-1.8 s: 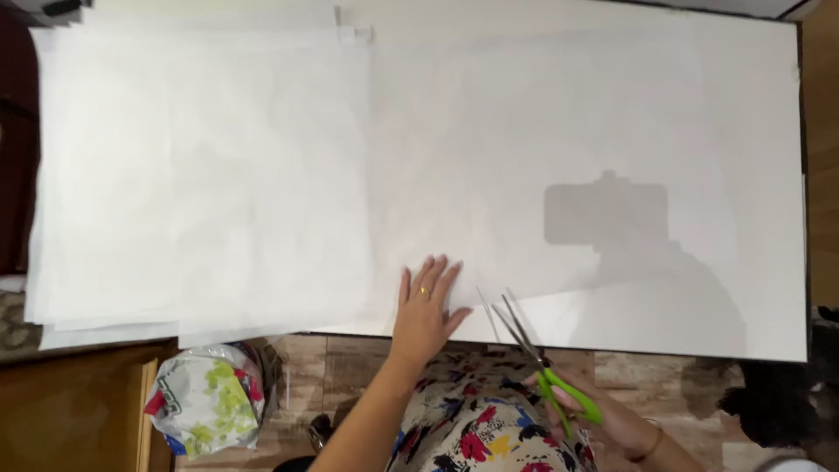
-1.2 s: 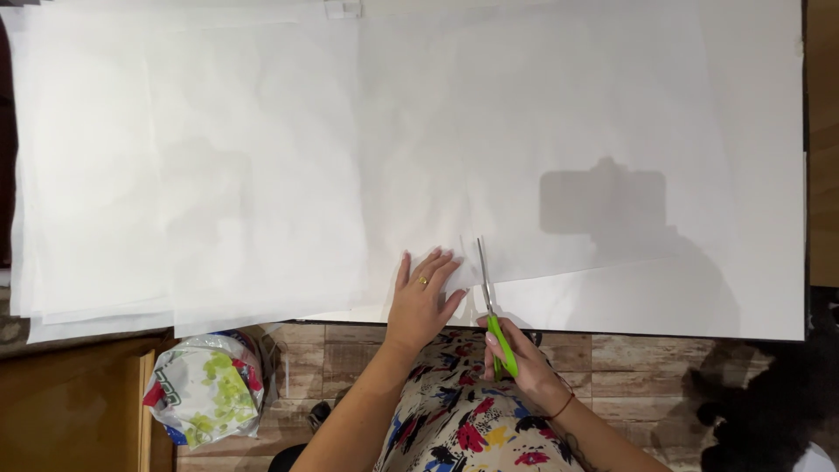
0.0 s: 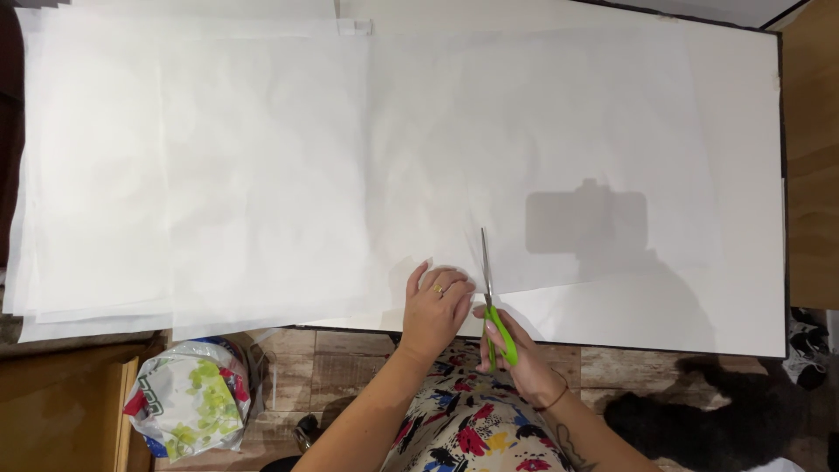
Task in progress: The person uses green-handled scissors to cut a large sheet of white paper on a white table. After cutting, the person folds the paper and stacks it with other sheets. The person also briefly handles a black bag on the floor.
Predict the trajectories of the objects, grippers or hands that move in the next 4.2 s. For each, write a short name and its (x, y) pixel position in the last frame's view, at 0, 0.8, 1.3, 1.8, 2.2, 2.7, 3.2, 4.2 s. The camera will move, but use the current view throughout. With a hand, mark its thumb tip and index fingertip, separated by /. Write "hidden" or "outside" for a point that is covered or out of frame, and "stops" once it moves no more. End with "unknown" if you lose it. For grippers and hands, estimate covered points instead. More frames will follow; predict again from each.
green-handled scissors: (490, 304) (489, 293) (485, 262) (488, 259) (484, 233) (485, 230) (482, 199) (477, 169)
right hand: (485, 323)/(470, 316) (479, 312)/(469, 301) (474, 276)/(469, 285) (478, 277)/(480, 288) (473, 247)/(483, 263) (475, 247)/(479, 262) (472, 212)/(481, 228) (468, 180)/(485, 199)

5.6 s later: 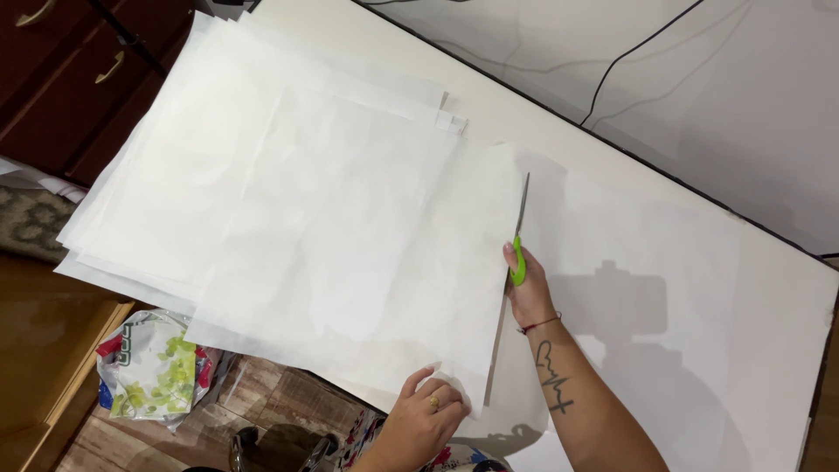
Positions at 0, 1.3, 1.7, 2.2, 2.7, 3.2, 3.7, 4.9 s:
green-handled scissors: (518, 237) (521, 199) (544, 200) (535, 287) (590, 273) (346, 160) (285, 123) (474, 415)
large white paper sheet: (465, 269) (404, 254) (365, 255) (387, 250) (301, 210) (255, 185) (255, 185) hidden
white paper offcut: hidden hidden (628, 305) (628, 305) (562, 291) (344, 222) (273, 197) (276, 201)
left hand: (463, 406)/(463, 414) (452, 406)/(456, 418) (421, 376)/(419, 372) (263, 224)/(252, 225) (148, 138)/(142, 140) (219, 177)/(201, 141) (214, 194)/(198, 152) outside
right hand: (505, 244)/(513, 265) (508, 204)/(517, 228) (521, 215)/(533, 204) (524, 312)/(548, 286) (557, 285)/(583, 271) (318, 192)/(349, 153) (256, 142)/(283, 126) (464, 441)/(459, 408)

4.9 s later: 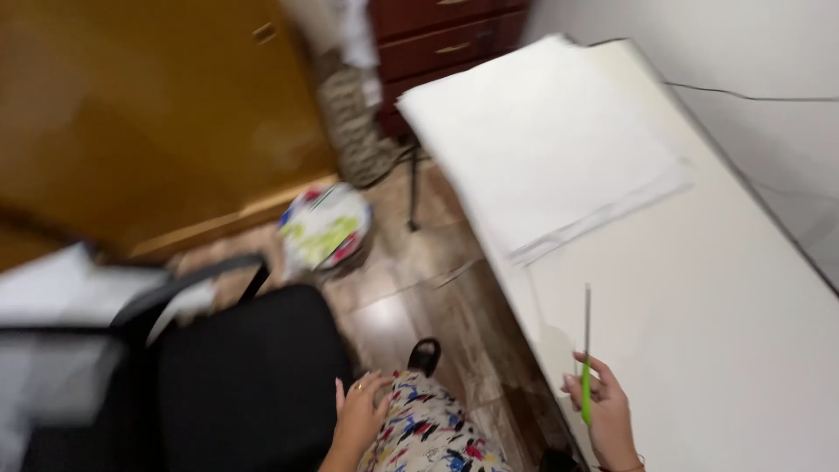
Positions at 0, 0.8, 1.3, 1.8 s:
green-handled scissors: (586, 363) (374, 388) (404, 442) outside
long white paper sheet: (79, 308) (79, 308) (111, 326) outside
left hand: (389, 393)/(392, 378) outside (133, 376)/(139, 389) outside
right hand: (566, 374)/(573, 353) (365, 419)/(365, 389) unknown

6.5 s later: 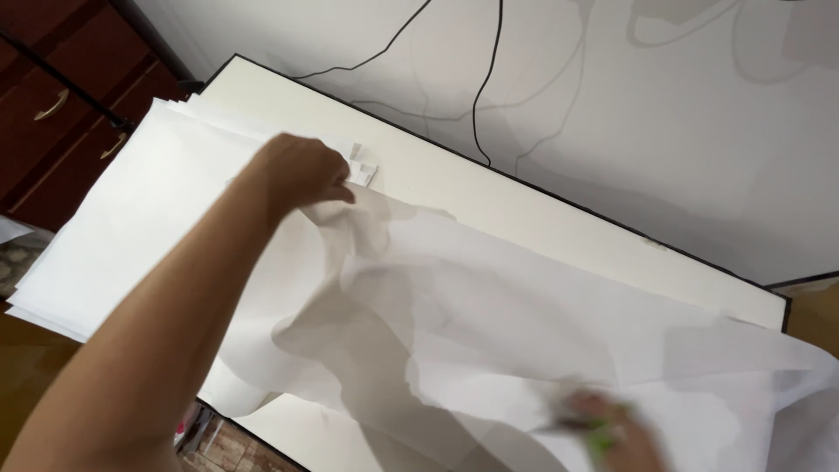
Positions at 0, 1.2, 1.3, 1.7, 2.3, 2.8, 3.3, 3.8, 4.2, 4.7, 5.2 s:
green-handled scissors: (590, 427) (545, 463) outside outside outside outside outside outside outside outside outside
long white paper sheet: (505, 334) (435, 382) (417, 371) (417, 371) (417, 371) (417, 371) (417, 371) (400, 373) stops
left hand: (353, 195)/(322, 193) (182, 306)/(158, 286) (200, 321)/(180, 287) (373, 439)/(378, 385) (355, 415)/(368, 381) (355, 418)/(367, 385) (365, 464)/(389, 418) outside stops
right hand: (576, 413)/(583, 404) outside/(547, 444) outside/(508, 471) outside outside outside outside outside outside outside outside

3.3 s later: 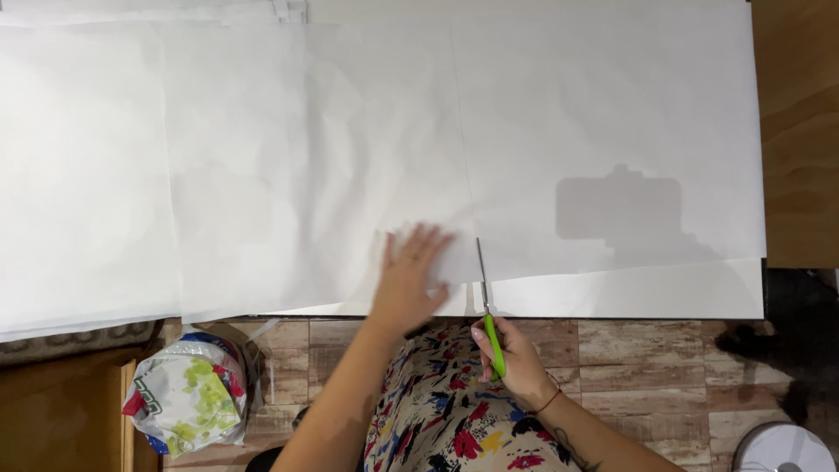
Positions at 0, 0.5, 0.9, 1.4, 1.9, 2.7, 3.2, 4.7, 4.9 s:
green-handled scissors: (488, 315) (491, 296) (489, 282) (490, 283) (490, 273) (486, 244) (487, 218) (480, 168) (477, 152)
left hand: (452, 280)/(453, 235) (469, 279)/(471, 282) (471, 280)/(474, 286) (472, 281)/(474, 289) (470, 281)/(471, 286) (473, 286)/(471, 291) (476, 287)/(470, 293) (477, 300)/(476, 303) (474, 301)/(475, 305)
right hand: (473, 334)/(470, 327) (480, 317)/(470, 308) (476, 297)/(469, 299) (477, 298)/(473, 304) (476, 288)/(471, 294) (470, 253)/(471, 263) (475, 230)/(475, 236) (466, 178)/(482, 197) (463, 161)/(484, 180)

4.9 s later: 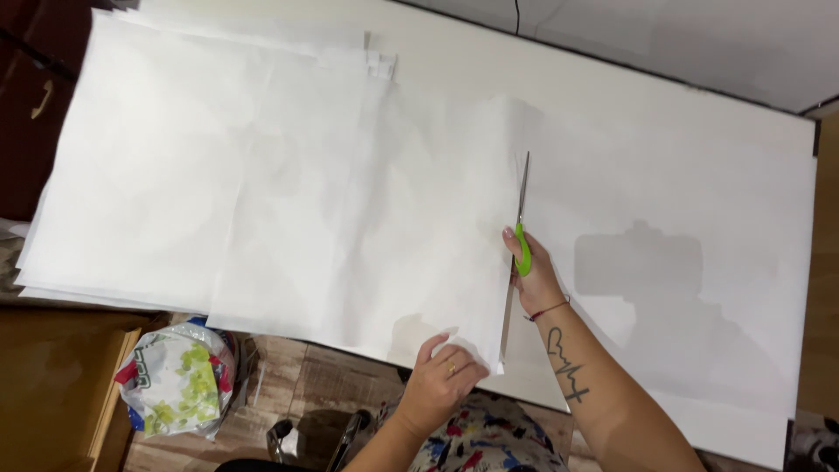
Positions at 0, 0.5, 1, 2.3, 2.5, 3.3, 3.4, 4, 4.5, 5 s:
green-handled scissors: (519, 223) (518, 218) (525, 186) (527, 160) (529, 154) (599, 240) (615, 251) (674, 268) (666, 278) (597, 433)
long white paper sheet: (514, 233) (515, 229) (527, 234) (535, 229) (639, 248) (690, 260) (685, 270) (629, 272) (530, 241) (527, 231)
left hand: (485, 367)/(485, 371) (482, 366)/(482, 370) (485, 369)/(486, 376) (485, 368)/(484, 375) (491, 370)/(489, 373) (569, 311)/(531, 272) (573, 299)/(528, 264) (460, 191)/(446, 162) (293, 199)/(263, 144) (516, 353)/(524, 299)
right hand: (504, 227)/(519, 250) (503, 223)/(514, 246) (510, 191)/(527, 218) (512, 164)/(529, 189) (515, 155)/(524, 179) (598, 256)/(609, 237) (613, 270)/(622, 250) (659, 287)/(680, 264) (662, 303)/(679, 275) (613, 454)/(582, 440)

